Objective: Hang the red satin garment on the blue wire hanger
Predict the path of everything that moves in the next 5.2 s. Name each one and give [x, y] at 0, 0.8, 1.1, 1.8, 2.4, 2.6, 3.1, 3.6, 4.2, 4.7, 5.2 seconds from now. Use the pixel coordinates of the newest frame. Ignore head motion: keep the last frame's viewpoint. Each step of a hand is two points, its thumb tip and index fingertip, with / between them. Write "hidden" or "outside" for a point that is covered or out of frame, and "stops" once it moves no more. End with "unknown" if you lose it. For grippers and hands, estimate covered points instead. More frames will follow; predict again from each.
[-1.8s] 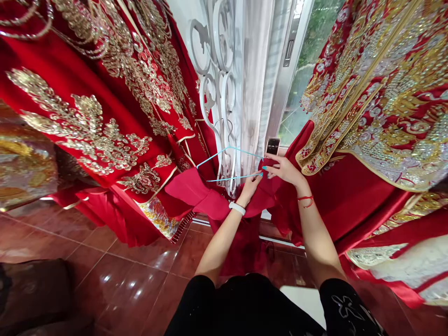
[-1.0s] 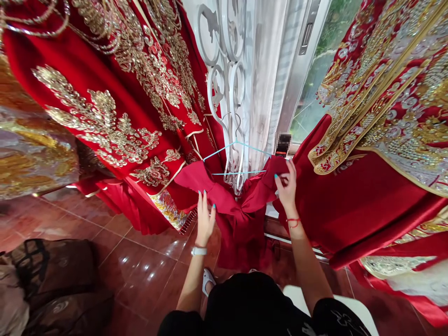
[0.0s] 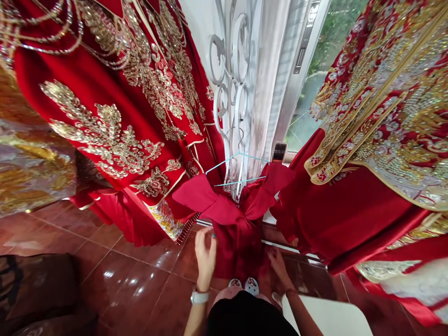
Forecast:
red satin dress: [237, 222] [238, 223] [239, 225] [239, 222] [242, 232] [241, 236] [242, 236] [245, 239] [239, 243] [240, 245] [242, 244]
left hand: [214, 238]/[214, 230] [206, 182]/[206, 168] [202, 179]/[200, 169] [180, 178]/[181, 170] [195, 198]/[195, 194] [199, 201]/[198, 198] [202, 209]/[205, 202] [221, 212]/[222, 210] [231, 204]/[231, 199] [226, 214]/[227, 202] [239, 213]/[243, 213]

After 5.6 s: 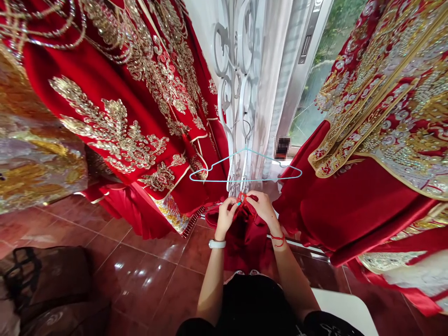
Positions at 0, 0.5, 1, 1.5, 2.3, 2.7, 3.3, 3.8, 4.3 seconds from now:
red satin dress: [244, 235] [244, 238] [241, 234] [234, 232] [238, 231] [240, 230] [248, 229] [259, 224] [249, 221]
left hand: [239, 202]/[238, 206] [228, 204]/[236, 203] [209, 205]/[209, 197] [198, 200]/[198, 194] [209, 182]/[207, 180] [214, 178]/[214, 176] stops
right hand: [247, 197]/[245, 201] [250, 196]/[246, 199] [275, 184]/[274, 193] [251, 170]/[247, 175] unknown

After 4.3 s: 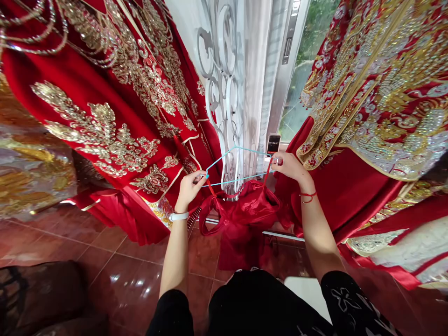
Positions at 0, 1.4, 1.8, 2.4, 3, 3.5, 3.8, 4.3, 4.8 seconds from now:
red satin dress: [244, 217] [238, 226] [236, 226] [232, 227] [232, 230] [234, 226] [237, 220] [238, 219] [241, 218]
left hand: [206, 176]/[207, 176] [218, 212]/[215, 212] unknown
right hand: [270, 165]/[270, 166] [241, 192]/[231, 180] [240, 192]/[231, 181] [241, 197]/[231, 186] [240, 199]/[231, 186] [249, 195]/[244, 185] [273, 194]/[273, 190] [273, 195]/[273, 195] [285, 159]/[289, 158]

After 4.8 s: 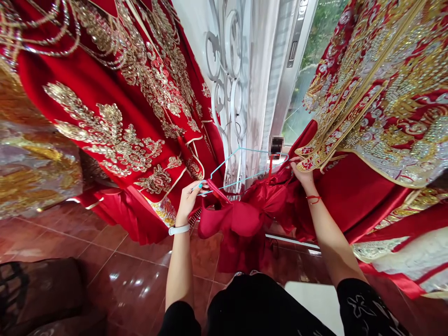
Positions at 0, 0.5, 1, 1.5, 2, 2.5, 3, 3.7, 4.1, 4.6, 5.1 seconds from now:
red satin dress: [244, 219] [241, 218] [242, 219] [244, 220] [240, 218] [235, 219] [234, 220] [233, 216] [236, 219] [235, 219] [242, 212]
left hand: [202, 184]/[207, 183] [199, 180]/[203, 179] [200, 181]/[204, 182] [201, 180]/[205, 181] [197, 181]/[198, 176] [193, 212]/[179, 204] [203, 199]/[199, 192] [195, 183]/[191, 187] [208, 181]/[205, 179] [214, 179]/[208, 176] [212, 175]/[207, 174]
right hand: [289, 161]/[292, 161] [292, 170]/[297, 166] [279, 161]/[290, 159] [277, 166]/[280, 162] [279, 165]/[278, 158] [242, 188]/[231, 175] [237, 191]/[224, 181] [237, 192]/[224, 186] [222, 199]/[210, 183] [229, 198]/[217, 185] [283, 169]/[281, 165]

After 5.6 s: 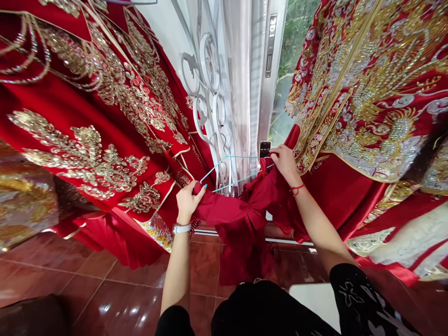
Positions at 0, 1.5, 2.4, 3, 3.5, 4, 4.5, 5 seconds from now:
red satin dress: [242, 219] [238, 222] [230, 222] [230, 226] [232, 223] [229, 223] [231, 220] [234, 220]
blue wire hanger: [232, 171] [224, 172] [219, 172] stops
left hand: [205, 186]/[201, 188] [256, 179]/[261, 176] [211, 212]/[186, 207] [210, 223]/[211, 225] [211, 211]/[215, 210] [183, 228]/[178, 227] [198, 188]/[196, 177] [191, 187]/[191, 179]
right hand: [274, 154]/[267, 154] [258, 171]/[253, 164] [239, 224]/[229, 214] [243, 225]/[230, 219] [233, 217]/[224, 212] [253, 205]/[250, 197] [259, 168]/[256, 158] [265, 162]/[262, 156]

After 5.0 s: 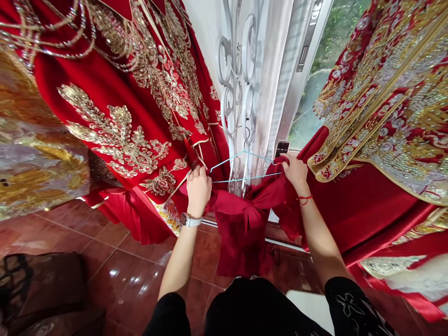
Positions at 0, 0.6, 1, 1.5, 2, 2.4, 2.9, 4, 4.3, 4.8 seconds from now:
red satin dress: [244, 217] [243, 220] [244, 218] [242, 227] [243, 230] [241, 232] [245, 232] [247, 234] [238, 239] [236, 234]
left hand: [206, 177]/[206, 169] [190, 174]/[194, 170] [182, 185]/[182, 180] [200, 196]/[201, 194] [202, 200]/[205, 197] [210, 208]/[213, 205] [214, 205]/[213, 204] [208, 207]/[210, 204] [204, 205]/[201, 196] [194, 197]/[194, 193]
right hand: [284, 163]/[281, 156] [290, 166]/[281, 158] [297, 175]/[291, 167] [284, 185]/[280, 183] [281, 186]/[276, 186] [279, 185]/[275, 184] [280, 187]/[276, 185] [272, 187]/[276, 194] [250, 180]/[251, 184] [260, 180]/[258, 180]

